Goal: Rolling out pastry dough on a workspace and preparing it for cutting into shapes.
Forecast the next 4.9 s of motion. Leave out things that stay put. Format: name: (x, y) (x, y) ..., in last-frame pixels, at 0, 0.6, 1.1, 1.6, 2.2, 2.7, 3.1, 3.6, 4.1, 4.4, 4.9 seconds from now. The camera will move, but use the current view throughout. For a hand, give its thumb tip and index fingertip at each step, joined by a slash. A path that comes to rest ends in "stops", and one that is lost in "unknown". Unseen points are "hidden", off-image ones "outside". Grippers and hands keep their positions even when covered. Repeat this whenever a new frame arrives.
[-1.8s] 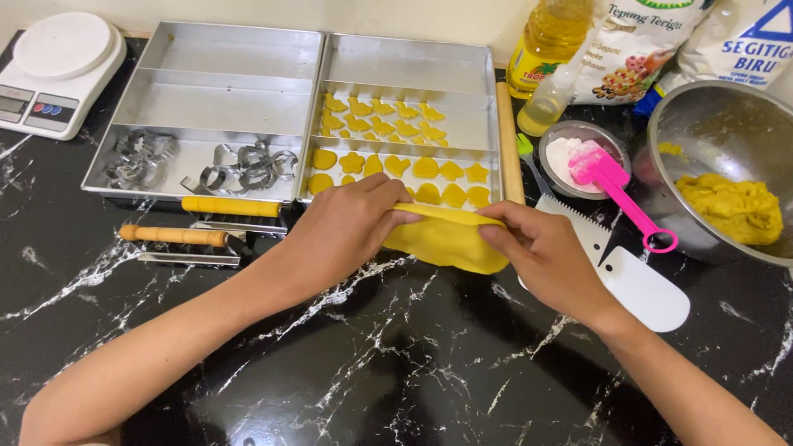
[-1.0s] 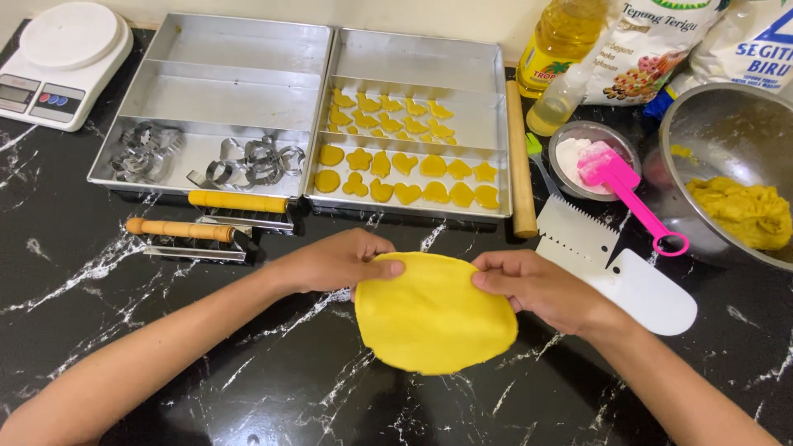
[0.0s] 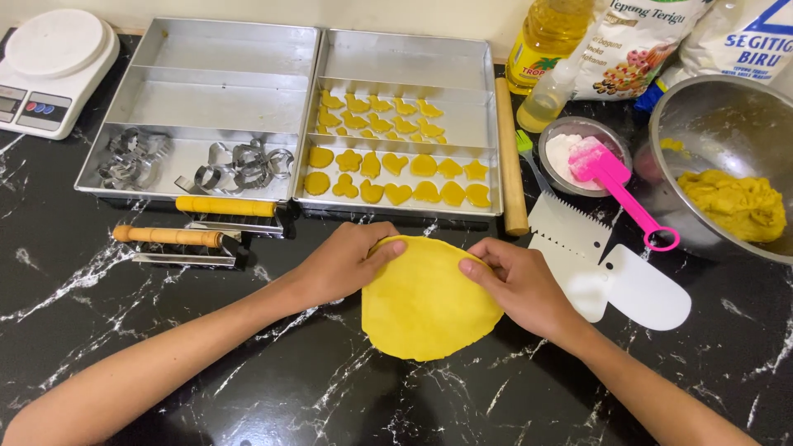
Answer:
left hand: (402, 246)/(397, 249) (394, 247)/(397, 228) (432, 326)/(449, 262) (432, 318)/(443, 251) (416, 276)/(426, 237) (415, 273)/(424, 237) (425, 292)/(425, 233) (436, 325)/(430, 240) (439, 348)/(429, 247) (449, 353)/(437, 255) (475, 338)/(451, 247)
right hand: (463, 266)/(466, 274) (465, 258)/(473, 246) (464, 277)/(464, 267) (461, 281)/(461, 268) (448, 292)/(450, 255) (428, 316)/(425, 253) (441, 301)/(448, 237) (463, 281)/(457, 236) (472, 276)/(460, 246) (484, 277)/(467, 254) (506, 279)/(485, 263)

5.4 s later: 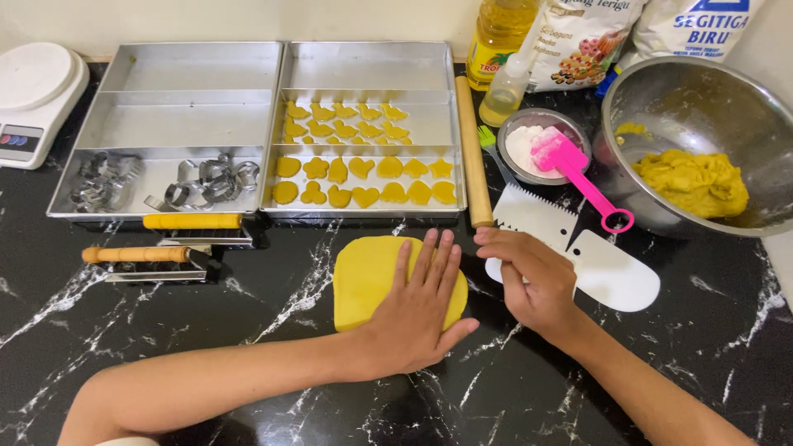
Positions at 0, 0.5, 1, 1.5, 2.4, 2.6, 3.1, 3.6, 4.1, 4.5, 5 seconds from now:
left hand: (474, 323)/(453, 250) (490, 301)/(469, 229) (502, 311)/(491, 240) (455, 330)/(462, 267) (390, 310)/(396, 247) (390, 308)/(393, 244) (383, 292)/(393, 265) (382, 289)/(393, 263) (387, 289)/(392, 268) (433, 270)/(441, 235) (413, 314)/(429, 256)
right hand: (505, 253)/(485, 247) (544, 227)/(523, 227) (549, 221)/(529, 222) (531, 240)/(510, 239) (421, 324)/(407, 262) (419, 323)/(409, 257) (422, 346)/(410, 257) (424, 340)/(406, 271) (426, 319)/(414, 282) (466, 273)/(451, 263) (457, 277)/(451, 266)

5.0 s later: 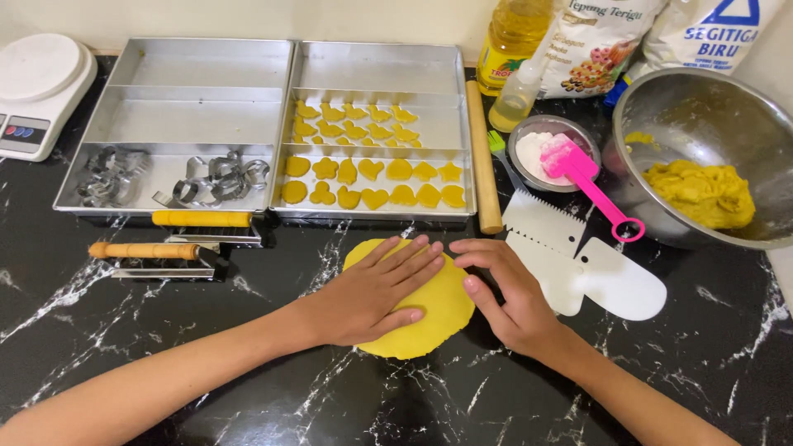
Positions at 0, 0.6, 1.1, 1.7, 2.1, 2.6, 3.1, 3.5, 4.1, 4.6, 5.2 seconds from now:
plain wooden rolling pin: (482, 155) (482, 155) (482, 155) (482, 155) (482, 155) (483, 158) (500, 145) (395, 280) (402, 304) (402, 362) (401, 320)
left hand: (422, 315)/(439, 257) (352, 310)/(360, 278) (356, 305)/(352, 291) (440, 320)/(459, 261) (441, 318)/(459, 262) (441, 320)/(462, 265) (423, 280)/(440, 230) (348, 260)/(352, 224) (383, 271)/(371, 210) (382, 373)/(371, 301) (370, 314)/(355, 250)
right hand: (468, 278)/(462, 267) (364, 296)/(361, 238) (399, 328)/(375, 273) (503, 268)/(504, 249) (475, 238)/(494, 192) (484, 224)/(498, 191) (509, 245)/(490, 223) (480, 303)/(461, 269) (440, 272)/(440, 216) (448, 383)/(431, 326) (448, 310)/(450, 254)

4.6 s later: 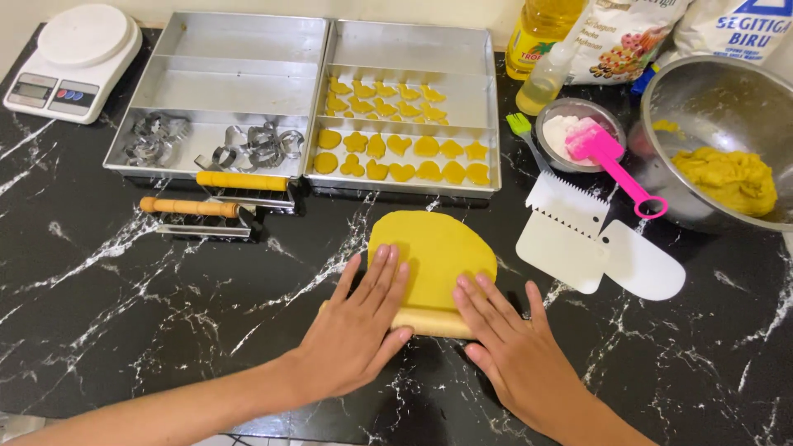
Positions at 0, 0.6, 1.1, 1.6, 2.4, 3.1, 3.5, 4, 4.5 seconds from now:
plain wooden rolling pin: (429, 322) (428, 285) (433, 258) (434, 221) (434, 217) (431, 264) (430, 302) (428, 299) (426, 283)
left hand: (409, 331)/(401, 265) (398, 279)/(387, 218) (405, 231)/(392, 166) (406, 163)/(386, 99) (409, 171)/(390, 108) (408, 215)/(392, 150) (407, 308)/(405, 247) (404, 299)/(397, 237) (401, 264)/(385, 201)
right hand: (470, 346)/(457, 292) (472, 278)/(477, 224) (478, 223)/(487, 170) (474, 174)/(491, 122) (471, 175)/(483, 124) (466, 215)/(475, 156) (472, 305)/(457, 254) (465, 299)/(455, 249) (459, 264)/(462, 208)

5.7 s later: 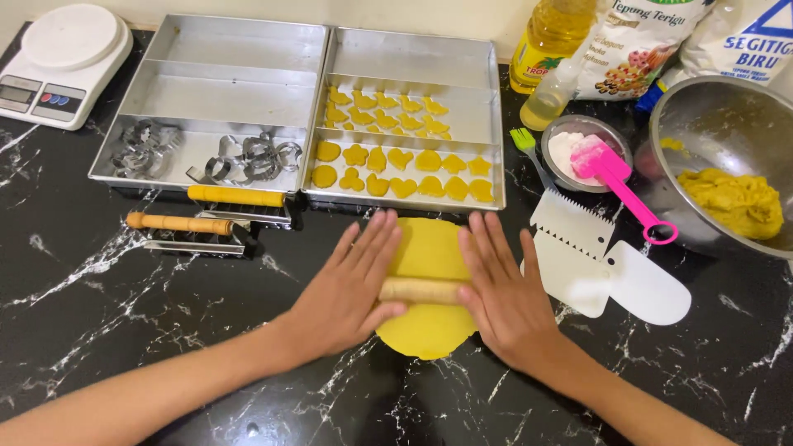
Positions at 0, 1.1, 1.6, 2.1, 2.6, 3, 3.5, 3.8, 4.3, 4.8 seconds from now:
plain wooden rolling pin: (426, 291) (429, 237) (430, 259) (431, 218) (432, 224) (432, 245) (433, 214) (503, 113) (524, 156) (523, 152)
left hand: (406, 300)/(390, 224) (417, 207)/(395, 134) (411, 259)/(402, 192) (411, 165)/(389, 104) (409, 179)/(389, 117) (405, 248)/(409, 210) (400, 240)/(409, 212) (400, 254)/(413, 239) (404, 249)/(419, 228) (404, 249)/(418, 227)
right hand: (464, 288)/(469, 229) (459, 201)/(473, 144) (461, 252)/(462, 199) (468, 169)/(478, 124) (468, 186)/(478, 137) (459, 251)/(468, 226) (471, 242)/(484, 212) (522, 183)/(540, 171) (527, 189)/(536, 169) (519, 199)/(535, 164)

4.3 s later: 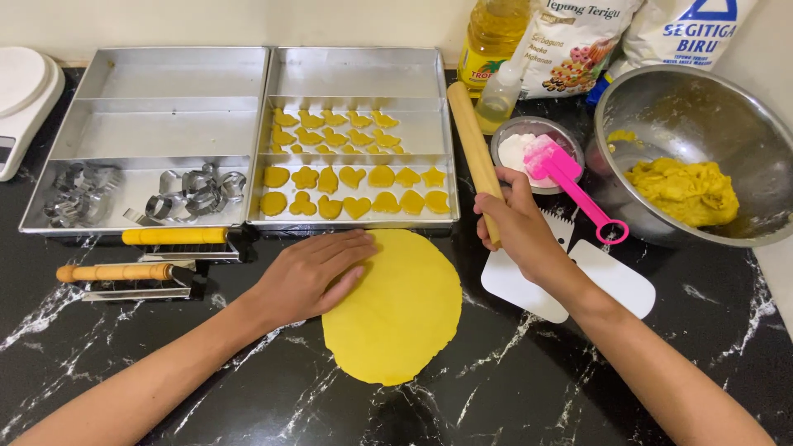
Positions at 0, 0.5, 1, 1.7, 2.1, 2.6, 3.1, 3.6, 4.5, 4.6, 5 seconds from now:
white rectangular dough scraper: (523, 284) (523, 284) (523, 284) (523, 284) (523, 284) (523, 284) (523, 284) (523, 284) (541, 289) (546, 292) (518, 289)
left hand: (360, 272)/(373, 248) (359, 271)/(372, 247) (359, 273)/(371, 250) (361, 272)/(371, 251) (353, 264)/(358, 247) (361, 278)/(367, 264) (429, 344)/(454, 283) (432, 339)/(457, 279) stops
right hand: (481, 198)/(491, 176) (473, 209)/(489, 171) (474, 227)/(489, 168) (437, 252)/(439, 214) (383, 322)/(371, 263) (405, 301)/(396, 246) (476, 281)/(480, 257) (501, 295)/(517, 247) (510, 304)/(536, 248) (522, 295)/(542, 249) (490, 276)/(498, 239)

